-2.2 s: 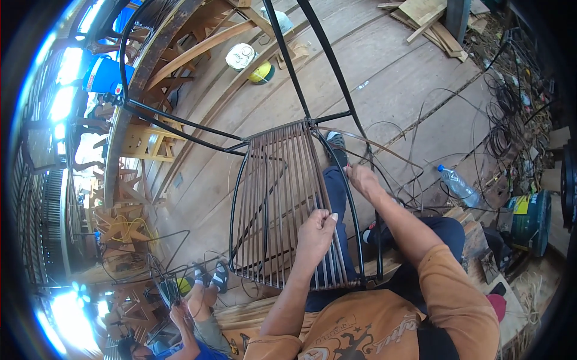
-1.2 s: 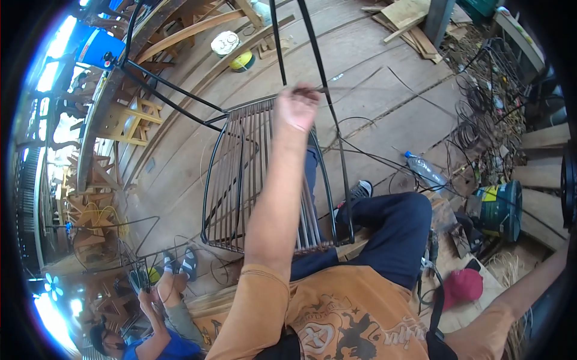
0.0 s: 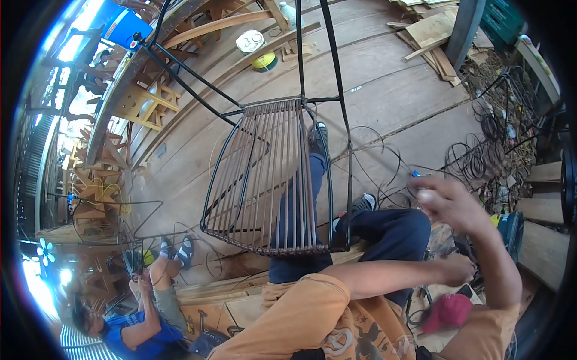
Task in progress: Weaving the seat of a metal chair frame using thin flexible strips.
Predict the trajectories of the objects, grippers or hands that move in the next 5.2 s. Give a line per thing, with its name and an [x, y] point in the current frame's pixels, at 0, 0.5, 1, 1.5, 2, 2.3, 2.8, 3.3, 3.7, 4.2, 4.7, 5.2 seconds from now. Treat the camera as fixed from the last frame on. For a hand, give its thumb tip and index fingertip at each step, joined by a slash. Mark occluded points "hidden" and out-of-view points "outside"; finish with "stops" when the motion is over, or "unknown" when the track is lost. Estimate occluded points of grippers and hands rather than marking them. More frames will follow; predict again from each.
long thin brown weaving strip: [424, 193] [447, 196] [408, 171] [352, 186] [362, 178] [347, 183] [345, 174] [340, 200] [335, 192] [334, 215] [320, 131] [348, 132]
left hand: [468, 273]/[474, 265] [470, 240]/[472, 236] [366, 177]/[377, 180] [378, 208]/[381, 219] [381, 206]/[383, 215] [374, 208]/[374, 217] [374, 214]/[376, 215] [353, 229]/[356, 228] [359, 232]/[359, 229] [358, 223]/[360, 224] [316, 175]/[304, 172] [317, 146]/[307, 147]
right hand: [441, 194]/[434, 192] [471, 178]/[464, 172] [431, 190]/[434, 198] [346, 173]/[349, 173] unknown

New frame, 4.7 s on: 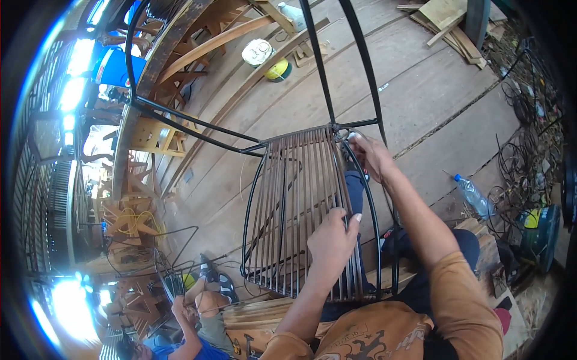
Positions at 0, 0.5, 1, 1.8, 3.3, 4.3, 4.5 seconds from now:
black metal chair frame with woven seat: [302, 187] [299, 190] [303, 188] [301, 185] [316, 186] stops
long thin brown weaving strip: [352, 157] [384, 154] [386, 141] [383, 143] [457, 152] [349, 149] [351, 149]
left hand: [354, 215]/[340, 211] [351, 178]/[340, 179] [346, 155]/[344, 160] [340, 143]/[338, 149] [329, 127]/[330, 134] [345, 125]/[340, 137] [345, 126]/[340, 137]
right hand: [357, 136]/[351, 143] [362, 123]/[365, 126] [348, 118]/[355, 124] [345, 144]/[346, 147] [560, 167]/[551, 170] [355, 150]/[359, 159] [357, 153]/[363, 160]

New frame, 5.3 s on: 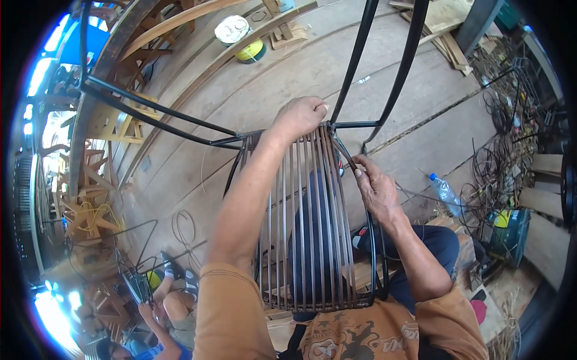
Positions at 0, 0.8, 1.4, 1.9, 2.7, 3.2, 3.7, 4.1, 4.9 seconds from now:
black metal chair frame with woven seat: [298, 189] [298, 184] [288, 185] [290, 183] [289, 189] [290, 195] [310, 196] [314, 187] [323, 171]
long thin brown weaving strip: [349, 159] [355, 138] [378, 166] [389, 155] [365, 189] [389, 236] [412, 234] [408, 235] [434, 257]
left hand: [322, 111]/[325, 117] [357, 191]/[351, 169] [350, 188]/[339, 164] [353, 189]/[344, 162] [347, 190]/[339, 169] [369, 304]/[376, 288] [415, 271]/[423, 256] [329, 145]/[319, 133] [334, 96]/[326, 92]
right hand: [360, 170]/[357, 161] [360, 135]/[364, 146] [329, 164]/[325, 179] [349, 160]/[345, 175] [376, 210]/[377, 217] [399, 260]/[396, 259] [424, 257]/[421, 253] [418, 260]/[415, 259] [444, 274]/[440, 273]

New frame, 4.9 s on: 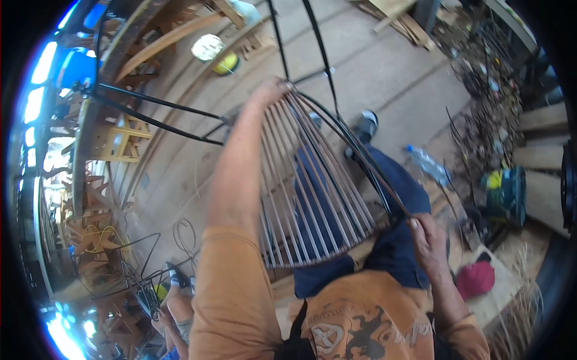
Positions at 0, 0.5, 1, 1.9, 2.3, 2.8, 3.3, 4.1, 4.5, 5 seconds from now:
black metal chair frame with woven seat: [288, 153] [293, 173] [263, 158] [266, 155] [276, 147] [281, 142] [276, 138] stops
long thin brown weaving strip: [397, 202] [391, 223] [366, 172] [383, 188] [368, 190] [365, 184] [358, 188] [362, 192] stops
left hand: [285, 86]/[280, 85] [363, 243]/[360, 220] [352, 196]/[349, 177] [349, 186]/[345, 164] [359, 199]/[362, 186] [357, 190]/[359, 179] [352, 195]/[358, 185] [357, 200]/[360, 186] stops
right hand: [412, 218]/[410, 219] [398, 234]/[396, 233] [378, 179]/[379, 188] [396, 206]/[392, 211] [376, 201]/[372, 209] [369, 188]/[363, 199] [345, 159]/[337, 169] [330, 134]/[326, 139] [334, 146]/[332, 150] [346, 168]/[345, 164]

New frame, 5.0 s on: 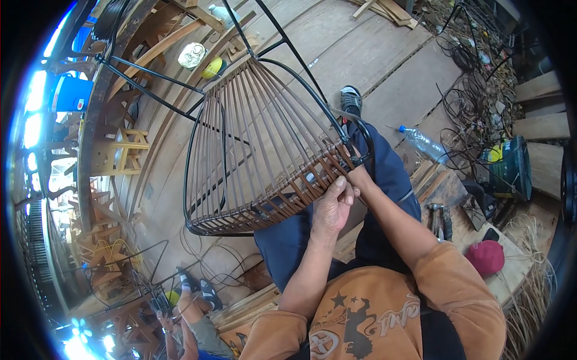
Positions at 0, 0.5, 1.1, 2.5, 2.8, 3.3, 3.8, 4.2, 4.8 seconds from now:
black metal chair frame with woven seat: [251, 126] [245, 135] [242, 137] [251, 161] [237, 180] [242, 178] [239, 171] [236, 173] [264, 156]
long thin brown weaving strip: [350, 176] [355, 166] [355, 158] [371, 187] [366, 192] [368, 194] [364, 191] [368, 193] [371, 188]
left hand: [340, 178]/[339, 171] [342, 172]/[344, 165] [343, 170]/[346, 160] [338, 170]/[344, 164] [339, 172]/[345, 173] [346, 165]/[350, 164] [350, 168]/[350, 165] [348, 173]/[348, 162] [341, 168]/[342, 167]
right hand: [332, 154]/[332, 150] [364, 161]/[361, 139] [356, 146]/[354, 112] [346, 143]/[338, 109] [347, 148]/[338, 113] [335, 157]/[327, 131] [354, 142]/[350, 113] [353, 143]/[350, 105] [371, 154]/[367, 141]

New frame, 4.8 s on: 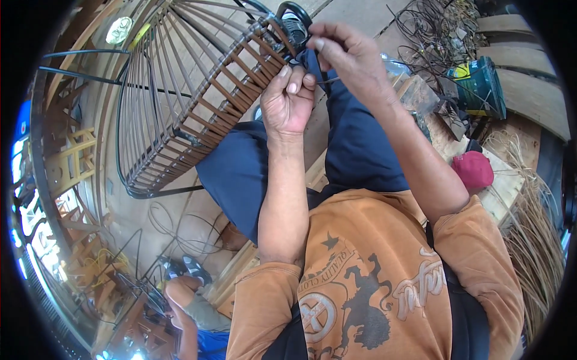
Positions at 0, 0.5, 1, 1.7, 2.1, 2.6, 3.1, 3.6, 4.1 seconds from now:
black metal chair frame with woven seat: [189, 72] [187, 55] [171, 70] [175, 79] [179, 76] [180, 89] stops
long thin brown weaving strip: [326, 82] [317, 79] [341, 71] [335, 97] [346, 92] [339, 22] [303, 8] [353, 116] [302, 107]
left hand: [284, 66]/[285, 64] [283, 76]/[281, 57] [288, 68]/[281, 52] [283, 126]/[288, 141] [281, 129]/[283, 114] [307, 111]/[300, 110] [304, 111]/[305, 114] [306, 110]/[306, 111] [312, 115]/[296, 105]
right hand: [317, 40]/[310, 30] [317, 42]/[309, 34] [294, 8]/outside [296, 57]/[268, 53] [284, 84]/[267, 87] unknown

